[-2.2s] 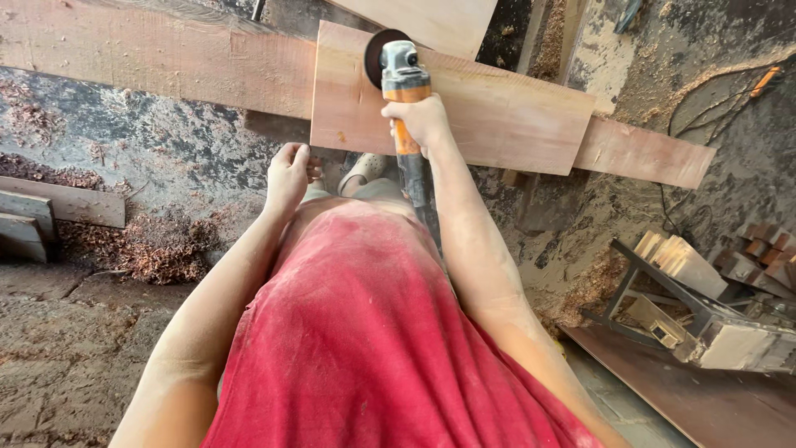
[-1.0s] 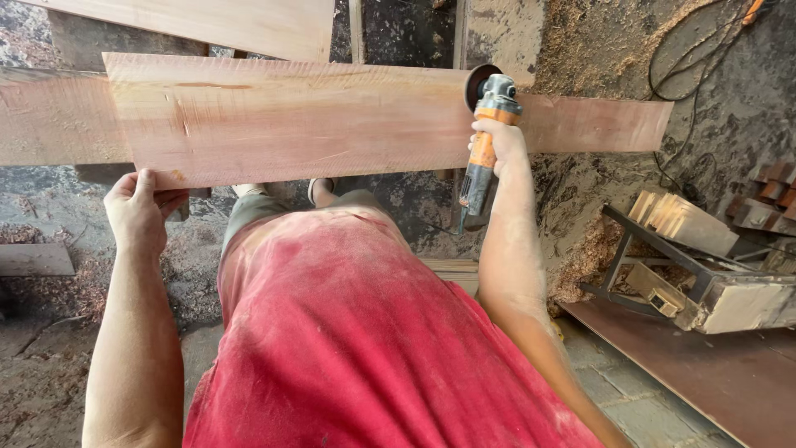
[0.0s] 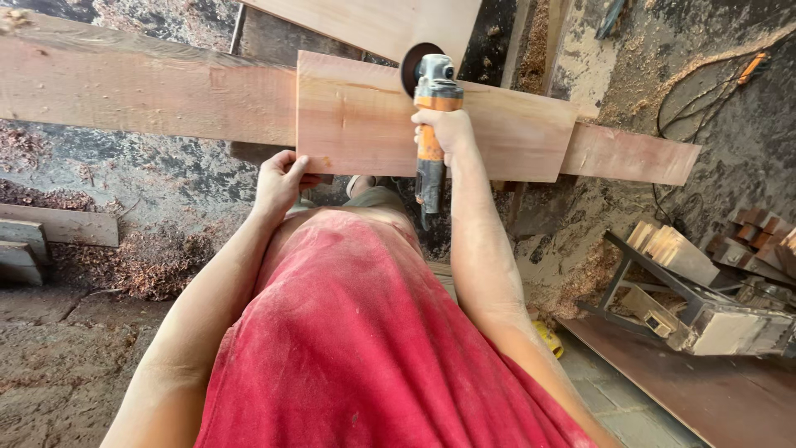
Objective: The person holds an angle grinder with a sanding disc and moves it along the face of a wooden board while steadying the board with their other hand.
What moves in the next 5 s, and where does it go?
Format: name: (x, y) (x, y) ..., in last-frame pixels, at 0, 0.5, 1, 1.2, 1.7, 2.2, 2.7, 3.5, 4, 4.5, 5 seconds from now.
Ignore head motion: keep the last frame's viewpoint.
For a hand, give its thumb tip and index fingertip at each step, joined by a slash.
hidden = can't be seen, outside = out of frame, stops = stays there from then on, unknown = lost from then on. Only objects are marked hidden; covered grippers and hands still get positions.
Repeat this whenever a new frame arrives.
orange and grey angle grinder: (437, 109) (351, 98) (357, 102) (404, 110) (540, 146) (582, 158) (516, 140) (333, 133) (403, 153) (546, 190) (481, 169)
short wide wooden board: (435, 124) (440, 131) (430, 123) (433, 124) (436, 132) (455, 132) (440, 117) (428, 115) stops
left hand: (303, 155)/(311, 161) (316, 156)/(319, 162) (295, 155)/(300, 161) (294, 155)/(301, 162) (285, 162)/(292, 166) (287, 159)/(294, 164) (296, 147)/(302, 151) (318, 195)/(329, 205) (408, 195)/(403, 179) (534, 206)/(518, 226) (465, 189)/(467, 208)
right hand: (415, 117)/(417, 108) (331, 110)/(336, 105) (346, 121)/(355, 122) (386, 127)/(393, 127) (523, 149)/(522, 144) (569, 155)/(566, 155) (500, 139)/(500, 137) (315, 148)/(322, 143) (394, 175)/(404, 165) (530, 189)/(529, 186) (461, 173)/(466, 170)

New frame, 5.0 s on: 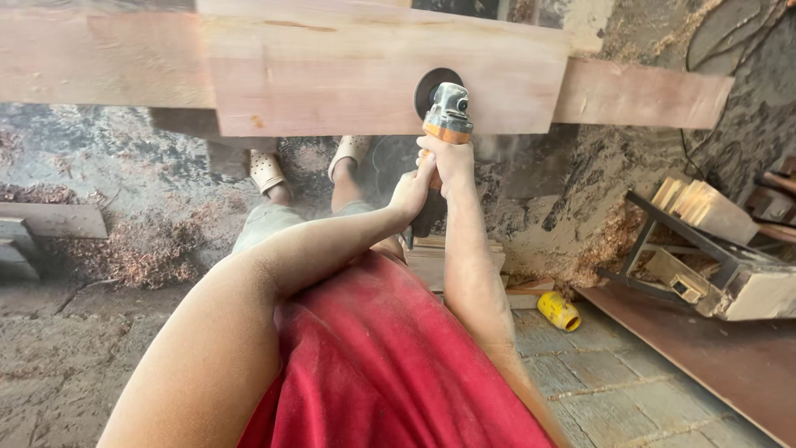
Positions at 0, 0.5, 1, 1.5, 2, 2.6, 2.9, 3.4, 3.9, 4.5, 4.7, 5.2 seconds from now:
orange and grey angle grinder: (445, 133) (348, 122) (269, 113) (353, 98) (273, 97) (267, 76) (295, 111) (358, 121) (307, 125) (372, 153) (430, 152) (562, 155)
left hand: (431, 157)/(439, 178) (336, 152)/(365, 167) (275, 148)/(315, 155) (343, 128)/(373, 155) (266, 133)/(310, 138) (265, 112)/(318, 122) (286, 147)/(305, 131) (345, 150)/(373, 171) (297, 154)/(328, 151) (369, 186)/(377, 170) (419, 181)/(431, 180) (549, 171)/(539, 197)
right hand: (422, 139)/(428, 136) (319, 135)/(328, 128) (250, 141)/(260, 129) (328, 111)/(332, 105) (247, 126)/(257, 122) (242, 102)/(250, 97) (274, 133)/(281, 133) (328, 135)/(334, 125) (280, 138)/(289, 136) (356, 178)/(366, 163) (419, 176)/(424, 166) (548, 157)/(547, 154)

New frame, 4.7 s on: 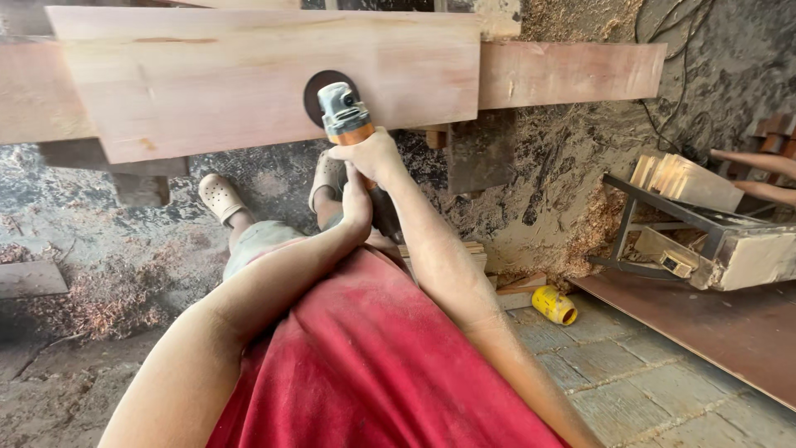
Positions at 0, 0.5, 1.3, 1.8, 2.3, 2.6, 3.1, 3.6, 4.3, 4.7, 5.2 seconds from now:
orange and grey angle grinder: (352, 134) (493, 124) (444, 129) (349, 127) (288, 139) (367, 131) (392, 101) (321, 93) (283, 89) (391, 66) (271, 61)
left hand: (348, 166)/(367, 167) (482, 142)/(481, 173) (431, 150)/(439, 178) (339, 154)/(366, 173) (293, 173)/(326, 181) (360, 161)/(381, 169) (379, 121)/(395, 149) (311, 124)/(342, 149) (284, 129)/(315, 130) (372, 88)/(397, 116) (269, 98)/(313, 112)
right hand: (334, 156)/(343, 148) (476, 127)/(477, 125) (421, 133)/(426, 130) (320, 138)/(326, 134) (269, 162)/(288, 148) (350, 153)/(357, 142) (367, 109)/(371, 102) (292, 106)/(299, 100) (264, 112)/(285, 100) (365, 73)/(370, 73) (247, 83)/(267, 79)

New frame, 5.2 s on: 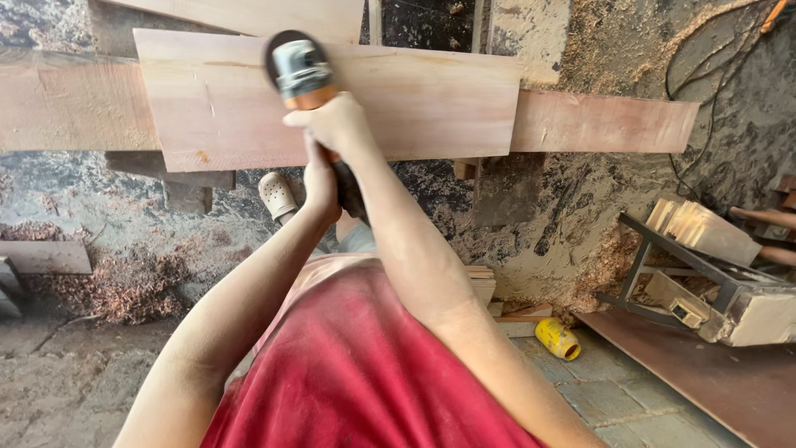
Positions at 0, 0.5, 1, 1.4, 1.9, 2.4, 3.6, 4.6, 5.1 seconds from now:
orange and grey angle grinder: (312, 101) (372, 101) (475, 164) (488, 163) (449, 168) (513, 178) (287, 182) (296, 178) (217, 207)
left hand: (306, 135)/(345, 145) (360, 132)/(391, 140) (461, 196)/(460, 215) (466, 186)/(453, 189) (429, 202)/(429, 192) (501, 198)/(500, 217) (283, 211)/(317, 207) (290, 205)/(321, 215) (227, 239)/(266, 212)
right hand: (290, 125)/(307, 119) (351, 121)/(364, 115) (458, 172)/(462, 176) (476, 182)/(478, 175) (460, 195)/(469, 186) (499, 184)/(501, 177) (254, 206)/(262, 199) (263, 204)/(275, 189) (211, 244)/(230, 223)

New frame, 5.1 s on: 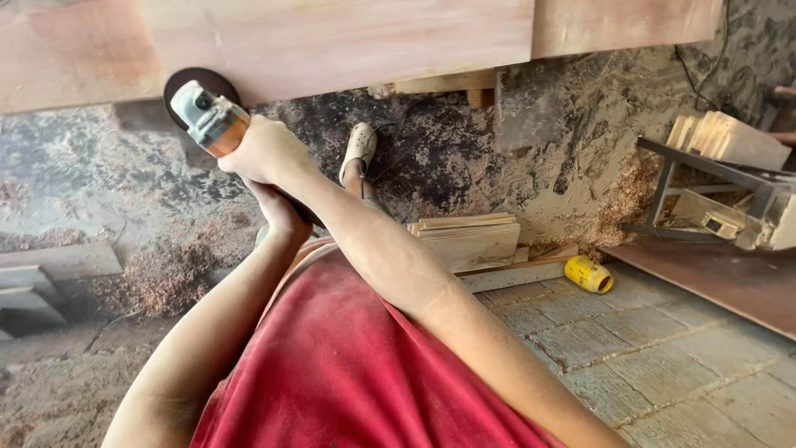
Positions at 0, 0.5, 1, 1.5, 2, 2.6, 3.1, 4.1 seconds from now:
orange and grey angle grinder: (230, 137) (467, 127) (562, 149) (554, 146) (570, 136) (614, 151) (612, 166) (559, 147)
short wide wooden board: (342, 35) (342, 35) (342, 35) (360, 22) (400, 38) (377, 20) (361, 36) (377, 46)
left hand: (244, 175)/(280, 151) (447, 150)/(462, 172) (488, 146)/(476, 132) outside (406, 17)/outside (422, 52)/(416, 37) (377, 89)/(377, 73) (366, 21)/outside
right hand: (227, 167)/(244, 151) (450, 134)/(454, 131) (551, 144)/(554, 143) (541, 148)/(543, 144) (556, 134)/(558, 128) (602, 147)/(604, 140) (597, 162)/(597, 158) (545, 147)/(543, 145)

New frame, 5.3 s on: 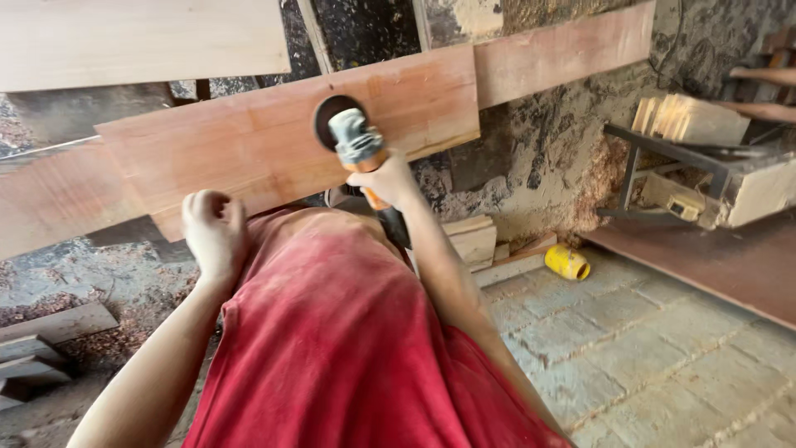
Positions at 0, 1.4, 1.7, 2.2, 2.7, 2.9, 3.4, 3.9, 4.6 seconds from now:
orange and grey angle grinder: (366, 162) (390, 108) (330, 126) (414, 119) (506, 96) (448, 99) (506, 99) (430, 111) (432, 134)
short wide wooden board: (305, 141) (325, 135) (320, 134) (324, 138) (325, 135) (324, 137) (342, 138) (333, 137) (318, 131)
left hand: (233, 203)/(225, 207) (224, 201)/(169, 200) (223, 199)/(172, 193) (221, 206)/(169, 204) (214, 209)/(163, 208) (220, 208)/(168, 203) (230, 207)/(180, 202) (229, 204)/(178, 200) (215, 204)/(165, 202)
right hand: (352, 179)/(357, 170) (372, 118)/(374, 108) (312, 144)/(315, 134) (398, 139)/(402, 131) (490, 99)/(489, 93) (436, 121)/(436, 111) (488, 103)/(487, 98) (410, 121)/(411, 112) (418, 155)/(423, 145)

